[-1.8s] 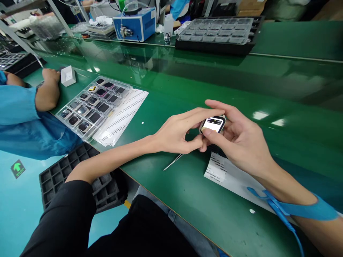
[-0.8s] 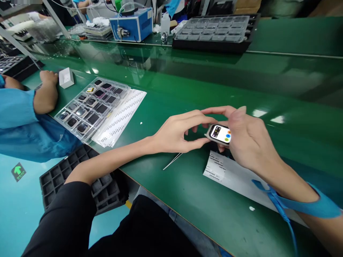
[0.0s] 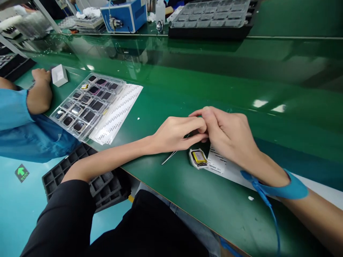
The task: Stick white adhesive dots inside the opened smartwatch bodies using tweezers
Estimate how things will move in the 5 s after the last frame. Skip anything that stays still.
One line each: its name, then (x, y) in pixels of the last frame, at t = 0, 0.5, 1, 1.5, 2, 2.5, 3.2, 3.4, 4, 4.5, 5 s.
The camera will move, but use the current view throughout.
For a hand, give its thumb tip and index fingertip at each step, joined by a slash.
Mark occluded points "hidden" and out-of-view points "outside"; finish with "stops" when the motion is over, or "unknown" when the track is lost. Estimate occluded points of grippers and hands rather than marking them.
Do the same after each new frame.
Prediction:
silver smartwatch body with lit screen: (198, 158) (197, 162) (207, 113) (212, 106) (214, 103) (207, 109) (205, 108) (205, 108) (205, 109) (206, 118) (205, 115)
left hand: (210, 135)/(199, 137) (199, 172)/(201, 160) (210, 131)/(208, 103) (205, 121)/(203, 103) (207, 107)/(210, 108) (206, 103)/(217, 111) (206, 101)/(215, 110) (206, 100)/(214, 110) (208, 102)/(215, 109) (214, 114)/(215, 114) (211, 108)/(212, 111)
right hand: (204, 109)/(193, 126) (214, 101)/(202, 115) (227, 109)/(199, 120) (200, 121)/(205, 95) (209, 118)/(219, 76) (204, 119)/(207, 88) (202, 119)/(208, 89) (201, 120)/(208, 87) (202, 118)/(207, 91) (202, 130)/(201, 104) (201, 121)/(205, 102)

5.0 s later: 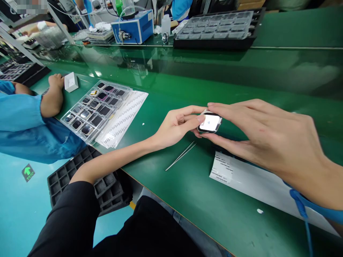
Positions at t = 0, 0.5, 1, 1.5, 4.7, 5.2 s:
silver smartwatch body with lit screen: (210, 123) (209, 122) (208, 123) (208, 123) (96, 121) (96, 121)
smartwatch body with dark screen: (86, 129) (86, 129) (86, 129) (86, 129) (85, 132) (132, 97)
left hand: (216, 117)/(217, 119) (221, 131)/(213, 119) (218, 123)/(217, 123) (219, 124)/(215, 124) (91, 131)/(92, 125) (136, 98)/(135, 95)

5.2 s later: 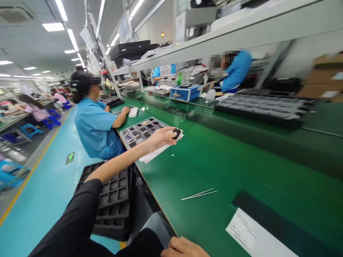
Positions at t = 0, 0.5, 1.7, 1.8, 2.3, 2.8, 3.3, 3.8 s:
smartwatch body with dark screen: (176, 133) (234, 151) (224, 153) (225, 152) (229, 151) (228, 152) (230, 155) (234, 160)
left hand: (177, 134)/(176, 132) (229, 148)/(225, 148) (235, 149)/(236, 153) (235, 152)/(239, 152) (239, 160)/(243, 154) (228, 150)/(241, 151) (235, 166)/(242, 154) (240, 171)/(234, 166)

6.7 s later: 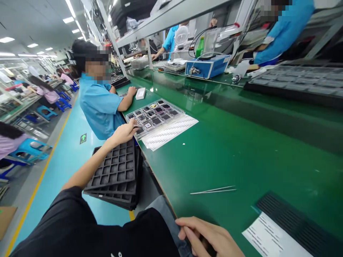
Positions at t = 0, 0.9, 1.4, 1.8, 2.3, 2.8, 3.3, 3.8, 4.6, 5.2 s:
metal tweezers: (213, 191) (213, 191) (213, 191) (212, 194) (214, 225) (215, 223) (220, 227) (222, 228) (222, 232) (220, 232)
left hand: (139, 126)/(139, 124) (154, 130)/(150, 136) (271, 168)/(253, 173) (257, 172)/(262, 174) (246, 177)/(268, 189) (249, 180)/(265, 191) (251, 181)/(265, 192) (251, 180)/(265, 191) (254, 181)/(261, 191) (258, 182)/(263, 191)

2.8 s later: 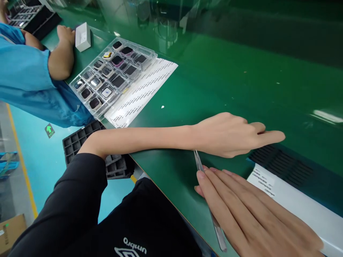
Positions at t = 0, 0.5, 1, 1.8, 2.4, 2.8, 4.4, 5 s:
metal tweezers: (210, 199) (214, 201) (217, 203) (218, 207) (216, 207) (218, 204) (216, 202) (216, 202)
left hand: (243, 132)/(256, 136) (246, 133)/(256, 138) (246, 132)/(256, 137) (250, 132)/(251, 137) (255, 133)/(254, 138) (256, 134)/(253, 137) (257, 132)/(252, 140) (253, 133)/(251, 141)
right hand: (206, 188)/(198, 181) (205, 182)/(200, 176) (202, 179)/(202, 169) (200, 178)/(200, 170) (199, 179)/(195, 172) (200, 177)/(197, 169) (208, 186)/(194, 179) (209, 185)/(194, 180)

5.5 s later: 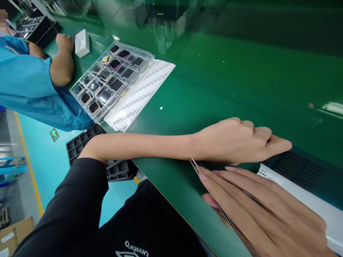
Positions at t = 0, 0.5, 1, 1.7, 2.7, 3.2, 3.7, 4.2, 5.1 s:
metal tweezers: (220, 208) (221, 210) (221, 210) (219, 212) hidden hidden hidden (225, 193) (237, 192)
left hand: (255, 132)/(256, 141) (255, 134)/(256, 141) (256, 135)/(255, 141) (255, 134)/(258, 141) (340, 68)/(285, 133) outside/(274, 142) (271, 99)/(307, 87) (252, 105)/(292, 92) (244, 83)/(302, 100)
right hand: (211, 189)/(194, 183) (210, 190)/(196, 184) (209, 191)/(194, 181) (202, 189)/(195, 180) unknown

